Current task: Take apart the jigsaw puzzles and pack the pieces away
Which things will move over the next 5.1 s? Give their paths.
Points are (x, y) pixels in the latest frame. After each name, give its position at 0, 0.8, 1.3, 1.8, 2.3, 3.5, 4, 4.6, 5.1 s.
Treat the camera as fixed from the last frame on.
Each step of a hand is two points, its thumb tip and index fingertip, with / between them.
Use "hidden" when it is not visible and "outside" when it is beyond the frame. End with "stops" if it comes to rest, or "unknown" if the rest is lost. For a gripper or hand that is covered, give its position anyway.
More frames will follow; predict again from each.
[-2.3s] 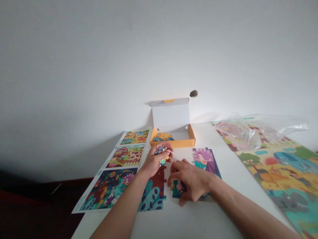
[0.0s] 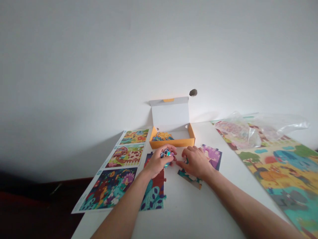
stack of jigsaw pieces: (166, 155) (165, 154) (175, 160) (174, 157) (163, 151) (171, 155) (169, 154) (170, 154) (172, 154)
purple and teal jigsaw section: (206, 163) (207, 163) (206, 165) (208, 168) (205, 165) (201, 167) (191, 162) (182, 152) (182, 150)
white and teal jigsaw pieces: (192, 179) (196, 183) (192, 183) (179, 190) stops
left hand: (175, 157)/(176, 149) (173, 152)/(174, 150) (186, 170)/(184, 161) (179, 165)/(179, 157) (169, 154)/(164, 147) (175, 157)/(172, 146) (173, 156)/(172, 146) (175, 158)/(174, 146) (182, 160)/(178, 148)
right hand: (177, 162)/(183, 158) (174, 168)/(185, 168) (184, 145)/(189, 159) (189, 143)/(183, 145) (176, 159)/(175, 150) (194, 174)/(199, 153) (189, 170)/(191, 157) (181, 153)/(183, 144) (181, 150)/(182, 146)

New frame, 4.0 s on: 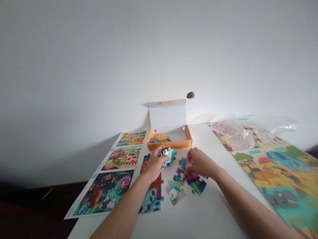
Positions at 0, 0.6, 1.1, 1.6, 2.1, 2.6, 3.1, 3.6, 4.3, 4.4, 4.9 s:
orange cardboard puzzle box: (169, 133) (169, 133) (169, 133) (169, 133) (169, 133) (169, 133) (169, 133) (169, 133) (169, 133) (168, 134) (174, 139)
stack of jigsaw pieces: (167, 155) (168, 156) (170, 156) (169, 157) (168, 158) (167, 157) (168, 156) (168, 154) (190, 135) (190, 135) (185, 142)
purple and teal jigsaw section: (189, 163) (180, 154) (179, 151) (179, 153) (178, 154) (178, 153) (181, 144) (172, 153) hidden hidden hidden
left hand: (170, 158)/(170, 148) (172, 159)/(171, 147) (179, 161)/(175, 149) (178, 163)/(176, 150) (177, 164)/(176, 151) (176, 163)/(175, 150) (173, 159)/(172, 148) (173, 158)/(172, 143) (171, 151)/(166, 142) (171, 153)/(167, 145) (173, 154)/(170, 152)
right hand: (187, 171)/(189, 158) (178, 154)/(180, 146) (178, 152)/(180, 148) (180, 153)/(184, 150) (181, 149)/(181, 146) (182, 149)/(184, 148) (185, 146)/(187, 145) (175, 155)/(174, 147) (191, 138)/(194, 134) (191, 138)/(195, 135) (187, 142)/(191, 135)

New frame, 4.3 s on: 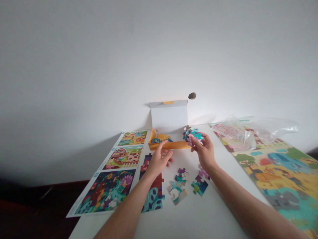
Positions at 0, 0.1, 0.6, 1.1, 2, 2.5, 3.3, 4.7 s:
orange cardboard puzzle box: (170, 133) (170, 135) (175, 139) (174, 133) stops
stack of jigsaw pieces: (192, 135) (192, 136) (186, 143) (183, 136) stops
dark jigsaw section with teal leaves: (154, 189) (154, 189) (154, 189) (154, 189) (151, 187) (156, 199) (156, 199) (152, 207)
white and teal jigsaw pieces: (177, 191) (177, 191) (177, 191) (177, 191) (179, 165) (179, 164) (183, 165) (183, 154)
left hand: (173, 151)/(168, 142) (172, 153)/(169, 145) (174, 154)/(171, 152) (171, 156)/(171, 142) (149, 154)/(149, 156) (162, 156)/(160, 155) (160, 156)/(157, 157) (169, 187)/(170, 182)
right hand: (193, 138)/(196, 135) (193, 139)/(197, 136) (188, 142)/(192, 135) (179, 192)/(169, 164) (178, 168)/(185, 159) (178, 167)/(184, 161) (182, 169)/(185, 159) (180, 157)/(184, 154)

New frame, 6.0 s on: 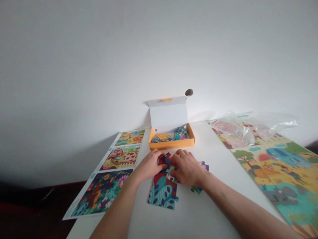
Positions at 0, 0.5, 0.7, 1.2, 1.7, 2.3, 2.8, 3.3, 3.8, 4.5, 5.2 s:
dark jigsaw section with teal leaves: (164, 185) (163, 187) (163, 188) (162, 191) (163, 191) (167, 178) (168, 177) (169, 171) (168, 165) (170, 155) (177, 152)
white and teal jigsaw pieces: (172, 175) (173, 176) (173, 176) (174, 159) (178, 151) (173, 172) (173, 170) (175, 159) (176, 155) hidden hidden
left hand: (165, 166)/(166, 157) (164, 162)/(164, 160) (160, 159)/(162, 158) (162, 159)/(164, 159) (169, 180)/(167, 162) (165, 161)/(163, 153) (167, 156)/(166, 151) (166, 156)/(165, 146) (163, 151)/(162, 140) (162, 147)/(163, 140) (167, 154)/(172, 144)
right hand: (171, 174)/(173, 163) (170, 176)/(178, 163) (171, 178)/(176, 162) (170, 164)/(170, 151) (177, 152)/(180, 153) (171, 174)/(173, 167) (173, 173)/(173, 163) (175, 165)/(176, 157) (173, 162)/(173, 148) (171, 160)/(170, 153) (175, 154)/(176, 144)

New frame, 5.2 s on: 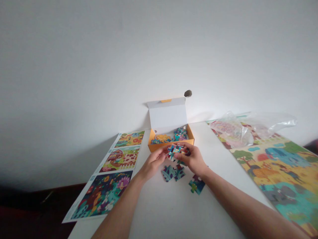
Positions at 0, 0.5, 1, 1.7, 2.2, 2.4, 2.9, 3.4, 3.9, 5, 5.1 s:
dark jigsaw section with teal leaves: (176, 153) (180, 153) (183, 149) (171, 156) (157, 145) (154, 141) (155, 139) (165, 147) (158, 141) (161, 138) (161, 138)
left hand: (167, 155)/(171, 145) (174, 183)/(178, 165) (168, 157)/(167, 153) (178, 163)/(175, 156) (160, 147)/(156, 145) (158, 144)/(154, 142) (157, 143)/(153, 142) (168, 151)/(168, 145) (159, 144)/(158, 144) (157, 145)/(151, 134) (157, 146)/(152, 136)
right hand: (175, 155)/(176, 145) (178, 154)/(179, 149) (179, 151)/(181, 147) (173, 156)/(173, 148) (180, 193)/(172, 172) (179, 189)/(174, 174) (174, 160)/(175, 156) (176, 150)/(176, 150) (174, 152)/(175, 152) (174, 155)/(175, 157) (174, 155)/(175, 157)

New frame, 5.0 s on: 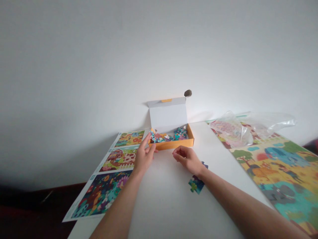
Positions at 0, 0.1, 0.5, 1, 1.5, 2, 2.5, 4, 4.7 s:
green and navy jigsaw pieces: (196, 185) (196, 185) (196, 185) (179, 174) (177, 172) (169, 163) (173, 159) (170, 156) (171, 155)
purple jigsaw piece: (205, 166) (205, 166) (205, 166) (194, 163) (186, 161) (181, 162) (181, 161) (172, 157) (172, 155)
left hand: (156, 145)/(151, 134) (157, 146)/(152, 136) (156, 147)/(154, 136) (158, 149)/(159, 140) (178, 184)/(181, 167) (174, 165)/(170, 159) (171, 156)/(172, 155) stops
right hand: (173, 154)/(174, 157) (173, 155)/(174, 157) (193, 176)/(184, 161) (178, 169)/(179, 156) (187, 160)/(186, 157) (184, 165)/(184, 160) (183, 163)/(178, 154) (177, 157)/(176, 158) (176, 159)/(175, 160)

